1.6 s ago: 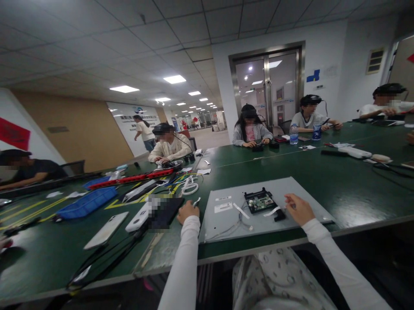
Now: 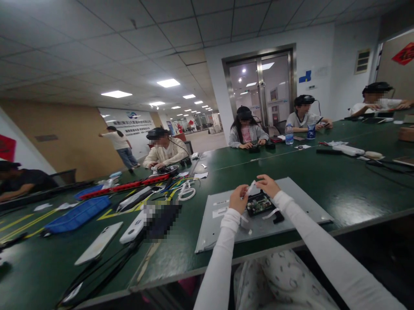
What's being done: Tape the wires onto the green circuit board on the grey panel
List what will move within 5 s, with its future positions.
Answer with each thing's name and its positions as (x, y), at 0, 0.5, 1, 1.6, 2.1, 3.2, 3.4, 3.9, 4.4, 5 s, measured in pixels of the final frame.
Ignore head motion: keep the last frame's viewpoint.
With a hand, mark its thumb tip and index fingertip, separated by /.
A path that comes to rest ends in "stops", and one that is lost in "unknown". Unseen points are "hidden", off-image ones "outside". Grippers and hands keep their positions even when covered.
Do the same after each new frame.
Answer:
white flat ribbon strip: (251, 187) (247, 195) (243, 193) (245, 197) (245, 197) (244, 197) (245, 196) (245, 198) stops
left hand: (247, 196)/(249, 187) (242, 200)/(243, 193) (240, 201)/(240, 197) (236, 207)/(240, 202) (238, 208)/(243, 207) stops
right hand: (258, 185)/(258, 178) (252, 186)/(251, 183) (249, 188)/(249, 188) (251, 191)/(251, 192) (251, 192)/(251, 192) (254, 192)/(250, 191) (254, 193)/(248, 190) (254, 196)/(250, 196) (254, 196)/(252, 196) (259, 186)/(252, 184)

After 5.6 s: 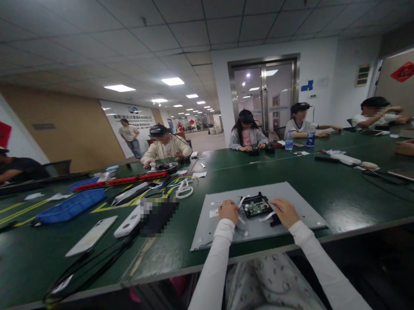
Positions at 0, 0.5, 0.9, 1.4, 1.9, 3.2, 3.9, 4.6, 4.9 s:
left hand: (235, 209)/(239, 210) (266, 221)/(270, 212) (266, 224)/(270, 217) (266, 225)/(269, 218) (264, 223)/(267, 220) stops
right hand: (278, 208)/(269, 203) (282, 202)/(275, 199) (282, 205)/(275, 198) (283, 206)/(277, 200) (284, 206)/(278, 200) (281, 208)/(275, 202) (281, 208)/(275, 202) (283, 207)/(276, 200) (283, 207)/(278, 197)

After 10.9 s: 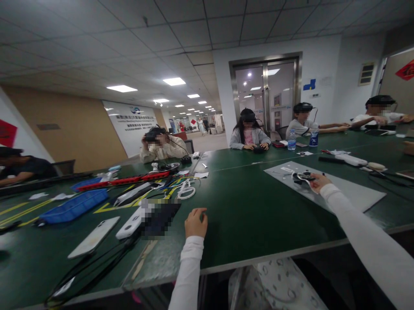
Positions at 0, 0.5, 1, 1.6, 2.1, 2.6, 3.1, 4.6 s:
green circuit board in black frame with wires: (305, 178) (308, 178) (290, 180) (266, 181) (249, 197) (248, 198) (250, 199) (252, 203)
white flat ribbon strip: (301, 180) (301, 180) (301, 180) (301, 180) (258, 208) (258, 208) (262, 213) (189, 209)
left hand: (204, 215)/(207, 209) (204, 215)/(208, 210) (205, 215)/(209, 210) (229, 210)/(233, 207) (247, 208)/(247, 209) (250, 208)/(251, 210) (247, 206)/(247, 206) (185, 215)/(185, 218)

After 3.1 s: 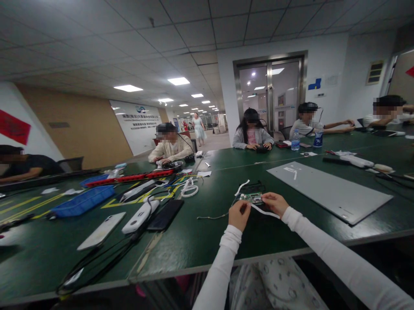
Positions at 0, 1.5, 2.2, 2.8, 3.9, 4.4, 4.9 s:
green circuit board in black frame with wires: (252, 198) (254, 203) (254, 203) (252, 204) (254, 207) stops
white flat ribbon strip: (242, 187) (242, 187) (242, 187) (238, 191) (191, 200) (194, 205) (193, 206)
white flat ribbon strip: (264, 212) (192, 206) (200, 209) stops
left hand: (249, 205)/(250, 205) (188, 213)/(188, 215) (192, 217)/(189, 216) (235, 201)/(235, 199) (188, 212)/(187, 209) (189, 213)/(188, 212) (189, 216)/(190, 215)

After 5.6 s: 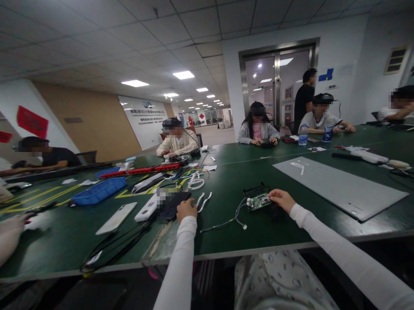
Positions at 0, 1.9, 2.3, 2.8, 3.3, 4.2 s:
grey metal panel: (337, 185) (330, 184) (301, 188) (289, 204) (279, 218) (274, 211)
green circuit board in black frame with wires: (259, 201) (257, 201) (237, 189) (231, 190) (279, 214) (271, 202)
left hand: (196, 204)/(195, 199) (255, 215)/(243, 183) (237, 203)/(221, 178) (232, 204)/(217, 179) (277, 233)/(271, 191) (247, 196)/(250, 191)
right hand: (270, 198)/(270, 197) (344, 181)/(363, 179) (313, 183)/(325, 179) (299, 191)/(300, 181) (293, 197)/(290, 185) (310, 245)/(292, 208)

